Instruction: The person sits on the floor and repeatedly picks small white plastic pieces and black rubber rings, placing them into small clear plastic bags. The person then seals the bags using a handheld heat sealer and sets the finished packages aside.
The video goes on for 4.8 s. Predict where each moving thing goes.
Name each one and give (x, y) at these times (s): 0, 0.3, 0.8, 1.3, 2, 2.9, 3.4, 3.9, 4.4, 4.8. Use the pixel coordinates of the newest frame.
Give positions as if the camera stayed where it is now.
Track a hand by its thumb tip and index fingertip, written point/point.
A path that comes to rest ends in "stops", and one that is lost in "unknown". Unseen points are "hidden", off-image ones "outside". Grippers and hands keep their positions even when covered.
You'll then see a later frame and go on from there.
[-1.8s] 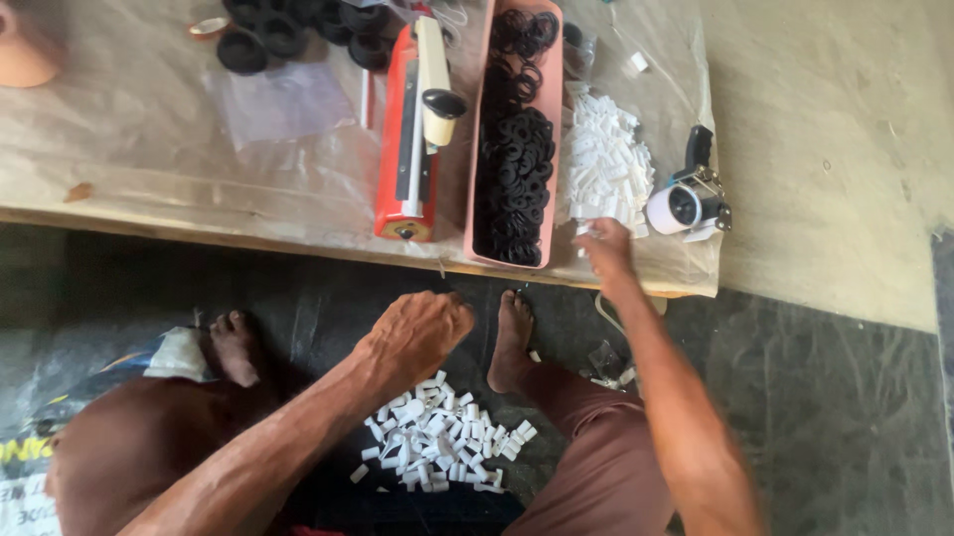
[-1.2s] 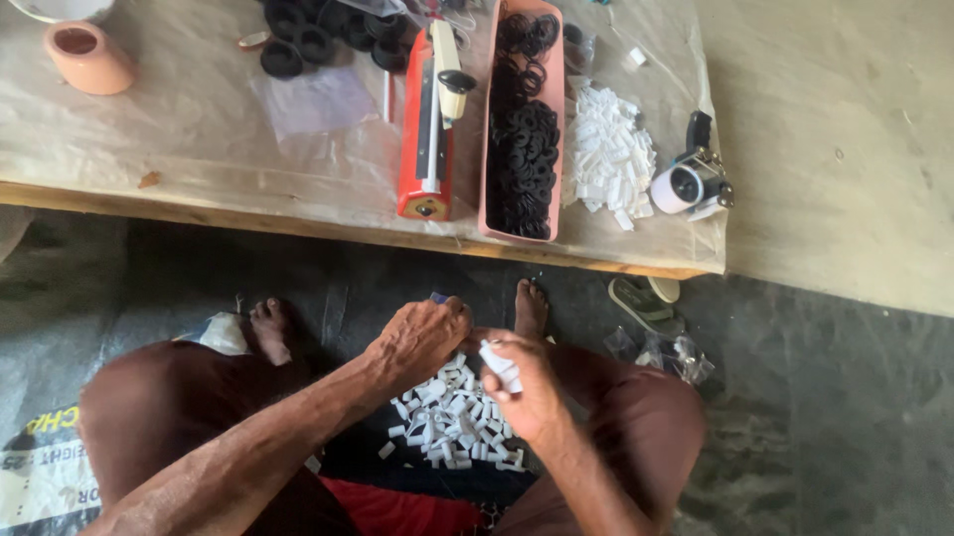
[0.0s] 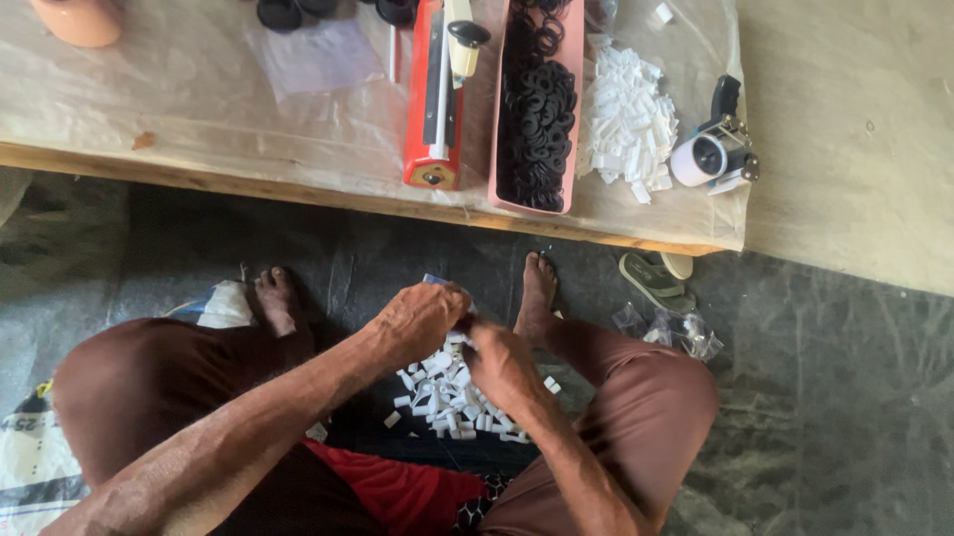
small clear plastic bag: (441, 286) (444, 304) (449, 335) (430, 325) (404, 311) (463, 351) (455, 353) (450, 338) (463, 336) (462, 327)
black rubber ring: (279, 13) (279, 13) (279, 13) (279, 13) (296, 25) (501, 412) (484, 394) (478, 385) (488, 372) hidden
left hand: (444, 314)/(457, 309) (439, 318)/(451, 316) (444, 311)/(450, 312) (476, 327)/(481, 323) (463, 324)/(469, 319) (462, 391)/(478, 366) (455, 376)/(464, 364) (463, 380)/(469, 353) (462, 376)/(477, 338) (461, 374)/(474, 331)
right hand: (465, 345)/(460, 332) (467, 341)/(462, 335) (471, 339)/(469, 327) (375, 94)/(372, 78) (321, 49)/(327, 41) (528, 383)/(495, 369) (473, 385)/(484, 360) (480, 384)/(476, 354) (484, 375)/(484, 361) (477, 378)/(478, 345)

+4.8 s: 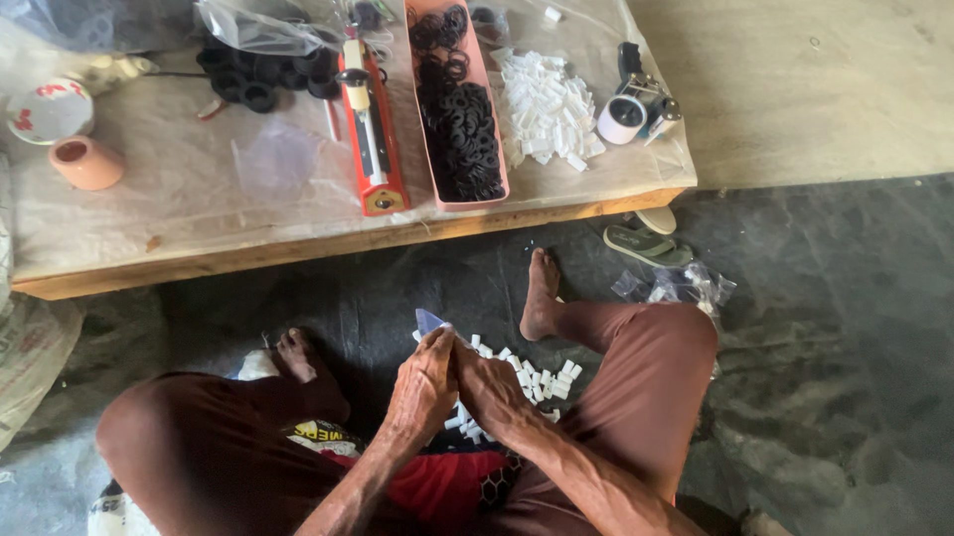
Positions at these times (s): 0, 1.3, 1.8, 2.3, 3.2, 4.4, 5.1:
small clear plastic bag: (434, 326) (401, 326) (398, 351) (415, 379) (481, 360) (470, 352) (469, 355)
small white plastic pieces: hidden hidden hidden (406, 377) (452, 375) (463, 382) hidden
black rubber ring: hidden hidden (401, 358) (423, 376) (471, 359) (460, 351) (463, 363)
right hand: (460, 368)/(453, 338) (440, 388)/(437, 387) unknown

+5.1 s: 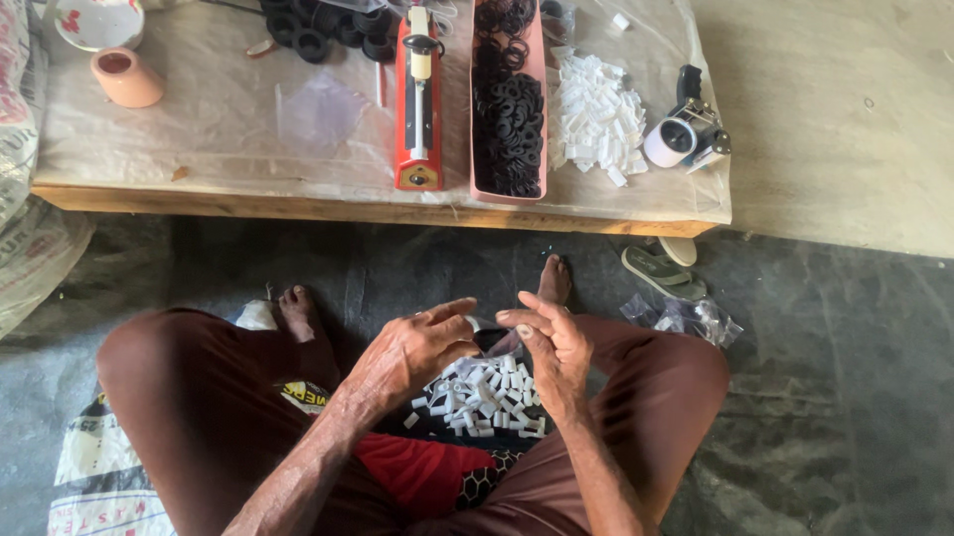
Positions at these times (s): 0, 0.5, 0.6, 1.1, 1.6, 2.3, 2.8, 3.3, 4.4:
small clear plastic bag: (490, 335) (489, 332) (478, 350) (455, 329) (461, 342) (446, 337) (461, 323) (465, 349) (437, 227)
black rubber ring: (489, 339) (480, 354) (479, 357) hidden hidden hidden hidden hidden (439, 230)
left hand: (469, 346)/(464, 334) (459, 329)/(464, 299) (452, 331)/(462, 310) (436, 324)/(447, 298) (447, 325)/(463, 299) (430, 313)/(443, 279) (428, 309)/(439, 272) (456, 346)/(469, 302) (422, 230)/(415, 217)
right hand: (524, 325)/(526, 296) (519, 332)/(528, 299) (509, 347)/(515, 309) (499, 349)/(507, 295) (483, 348)/(487, 338) (493, 338)/(492, 337) (494, 328)/(501, 324) (460, 348)/(470, 338) (484, 201)/(481, 216)

